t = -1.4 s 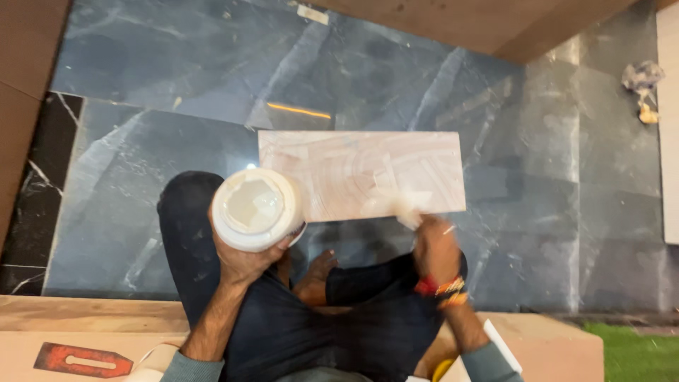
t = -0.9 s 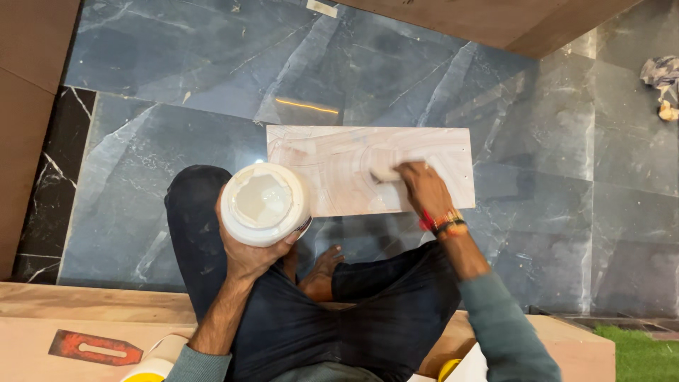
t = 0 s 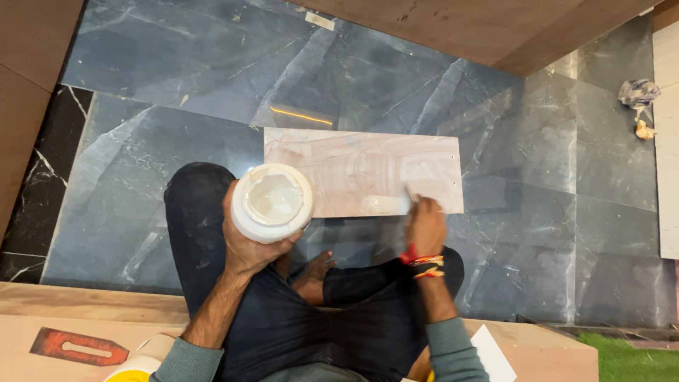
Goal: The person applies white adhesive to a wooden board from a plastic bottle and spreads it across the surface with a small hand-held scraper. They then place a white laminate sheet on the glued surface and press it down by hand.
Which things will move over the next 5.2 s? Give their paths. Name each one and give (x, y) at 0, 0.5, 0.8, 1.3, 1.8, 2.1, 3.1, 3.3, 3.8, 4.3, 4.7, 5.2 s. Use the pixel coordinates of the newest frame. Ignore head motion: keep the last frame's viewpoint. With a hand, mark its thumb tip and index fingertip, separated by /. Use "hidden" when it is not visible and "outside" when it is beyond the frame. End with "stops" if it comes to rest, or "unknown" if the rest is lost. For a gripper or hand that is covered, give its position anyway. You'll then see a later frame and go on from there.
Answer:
white plastic glue bottle: (273, 204) (292, 206) (343, 210) (378, 239) (385, 255) (381, 268) (369, 280) (367, 275) (328, 269) (68, 311) (37, 347) hidden
small white flat scraper: (411, 195) (393, 206) (432, 223) (468, 270) (446, 275) (438, 270) (450, 234) (449, 273) (398, 239) (94, 281) (9, 336) hidden
left hand: (299, 235)/(244, 182) (309, 237)/(261, 182) (353, 249)/(311, 182) (383, 288)/(346, 200) (392, 308)/(356, 212) (389, 318)/(355, 225) (370, 329)/(345, 231) (368, 323)/(345, 231) (348, 315)/(304, 236) (138, 307)/(30, 307) (66, 318)/outside (225, 259)/(179, 251)
right hand: (415, 207)/(418, 195) (392, 217)/(392, 215) (428, 220)/(436, 211) (459, 274)/(472, 262) (436, 301)/(451, 279) (428, 285)/(443, 267) (471, 244)/(455, 229) (456, 263)/(452, 253) (408, 250)/(402, 237) (314, 259)/(289, 228) (336, 296)/(315, 248) (459, 277)/(463, 262)

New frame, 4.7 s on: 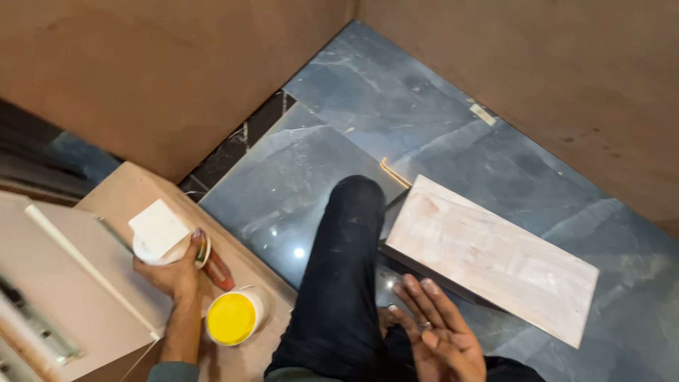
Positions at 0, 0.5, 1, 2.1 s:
left hand: (195, 237)/(137, 247) (316, 260)/(292, 234) (337, 261)/(328, 235) (362, 266)/(359, 253)
right hand: (434, 331)/(429, 282) outside outside outside

